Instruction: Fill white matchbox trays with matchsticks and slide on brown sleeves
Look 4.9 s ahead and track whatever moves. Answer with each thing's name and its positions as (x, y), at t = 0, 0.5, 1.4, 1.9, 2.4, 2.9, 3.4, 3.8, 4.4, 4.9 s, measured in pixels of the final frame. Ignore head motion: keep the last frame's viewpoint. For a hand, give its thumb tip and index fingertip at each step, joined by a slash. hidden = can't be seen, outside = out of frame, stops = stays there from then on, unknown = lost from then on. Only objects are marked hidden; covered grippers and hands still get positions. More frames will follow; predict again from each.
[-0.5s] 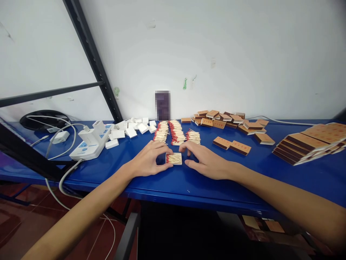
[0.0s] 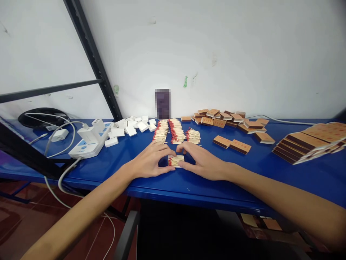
red-tipped matchstick: hidden hidden hidden (178, 161) (193, 147) (188, 149) hidden hidden hidden hidden
red-tipped matchstick: hidden hidden hidden hidden hidden hidden (160, 153) (158, 157) (158, 157) (159, 162)
red-tipped matchstick: hidden hidden hidden hidden hidden hidden hidden hidden (162, 154) (168, 148)
left hand: (175, 169)/(175, 159) (177, 173)/(175, 163) (177, 175)/(178, 163) (177, 175)/(174, 168) (170, 158)/(170, 153) (156, 146)/(155, 148) (159, 147)/(157, 149) (162, 150)/(159, 153) (156, 149)/(155, 152) (155, 161)/(153, 164)
right hand: (180, 163)/(178, 157) (180, 160)/(177, 156) (177, 165)/(178, 162) (179, 163)/(182, 164) (197, 146)/(197, 148) (192, 149)/(198, 153) (187, 149)/(187, 152) (183, 147)/(181, 146) (168, 153)/(169, 153) (174, 149)/(178, 153)

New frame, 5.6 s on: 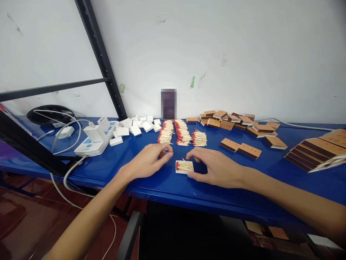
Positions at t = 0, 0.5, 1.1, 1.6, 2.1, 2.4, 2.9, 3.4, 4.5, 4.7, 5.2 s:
white matchbox tray: (184, 167) (182, 169) (180, 169) stops
red-tipped matchstick: hidden (169, 154) (179, 167) hidden hidden hidden hidden hidden hidden hidden hidden
red-tipped matchstick: hidden hidden hidden hidden (164, 151) (179, 164) hidden hidden hidden hidden hidden
red-tipped matchstick: hidden hidden hidden hidden hidden hidden hidden hidden hidden (163, 148) (174, 159)
left hand: (172, 154)/(171, 157) (165, 153)/(163, 155) (175, 160)/(173, 161) (176, 162)/(167, 168) (159, 149)/(158, 153) (173, 160)/(171, 163) (160, 150)/(158, 150) (160, 147)/(158, 149) (160, 148)/(158, 149) (159, 147)/(157, 149) (164, 148)/(161, 149)
right hand: (188, 174)/(187, 162) (186, 176)/(179, 169) (185, 176)/(184, 162) (186, 174)/(185, 175) (180, 156)/(180, 155) (182, 145)/(182, 148) (181, 163)/(178, 162) (182, 167)/(182, 169) (172, 149)/(170, 149) (169, 148)/(168, 150) (179, 160)/(185, 165)

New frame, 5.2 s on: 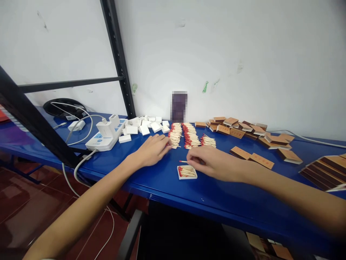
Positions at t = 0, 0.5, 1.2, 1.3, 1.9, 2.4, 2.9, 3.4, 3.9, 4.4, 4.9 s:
red-tipped matchstick: hidden (170, 155) (184, 158) (186, 158) hidden hidden hidden hidden hidden hidden hidden
red-tipped matchstick: hidden hidden hidden hidden hidden hidden hidden hidden (180, 153) (187, 168) hidden
left hand: (173, 149)/(169, 150) (171, 147)/(168, 148) (181, 156)/(177, 158) (184, 157)/(180, 158) (184, 157)/(179, 160) (171, 153)/(166, 158) (175, 153)/(172, 153) (170, 149)/(168, 151) (176, 152)/(174, 155) (167, 146)/(165, 147) (180, 153)/(178, 150)
right hand: (188, 163)/(194, 168) (188, 153)/(187, 153) (190, 162)/(191, 160) (189, 160)/(192, 163) (190, 161)/(191, 163) (196, 164)/(195, 167) (196, 172)/(191, 161) (194, 161)/(190, 158) (184, 156)/(184, 156) (194, 165)/(195, 168) (188, 152)/(190, 156)

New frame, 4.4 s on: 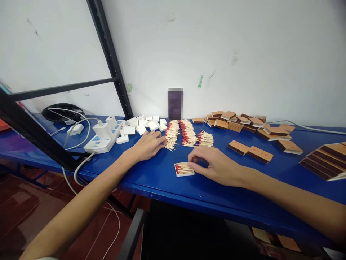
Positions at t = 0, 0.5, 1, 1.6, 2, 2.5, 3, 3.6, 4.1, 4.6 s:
left hand: (164, 145)/(163, 146) (176, 151)/(175, 148) (169, 147)/(167, 148) (162, 146)/(159, 148) (172, 151)/(169, 152) (170, 147)/(167, 148) (172, 149)/(169, 148) (171, 150)/(170, 150) (174, 152)/(172, 154) (187, 169)/(187, 166)
right hand: (190, 163)/(192, 165) (185, 150)/(187, 154) (191, 157)/(191, 160) (177, 149)/(177, 151) (181, 151)/(183, 156) (186, 158)/(186, 159) (179, 148)/(182, 152) (188, 159)/(189, 162) (194, 175)/(190, 164) (195, 175)/(193, 169)

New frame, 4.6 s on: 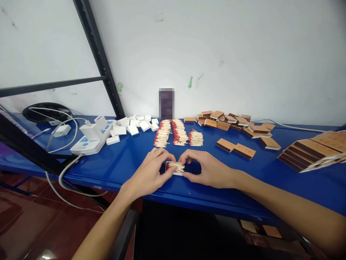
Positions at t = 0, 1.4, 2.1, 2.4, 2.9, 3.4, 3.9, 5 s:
left hand: (176, 168)/(176, 165) (180, 176)/(175, 172) (174, 165)/(176, 170) (173, 165)/(175, 169) (169, 166)/(178, 167) (175, 179)/(178, 169) (177, 179)/(182, 172) (177, 179)/(181, 172)
right hand: (184, 173)/(182, 167) (179, 165)/(179, 167) (178, 166)/(178, 167) (179, 164)/(179, 168) (180, 171)/(179, 168) (181, 164)/(179, 167) (181, 165)/(178, 166) (210, 141)/(207, 138)

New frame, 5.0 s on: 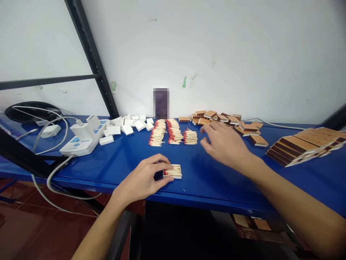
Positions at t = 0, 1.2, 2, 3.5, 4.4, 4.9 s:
brown matchbox sleeve: hidden (194, 176) (188, 171) (186, 166) (185, 169) (179, 170)
left hand: (173, 177)/(177, 170) (173, 177)/(177, 169) (172, 176)/(178, 172) (163, 172)/(178, 165) (169, 179)/(179, 166) (175, 186)/(177, 155)
right hand: (204, 140)/(201, 136) (193, 184)/(189, 172) (188, 178)/(184, 166) (183, 172)/(185, 162) (182, 174)/(184, 165) (176, 177)/(178, 168)

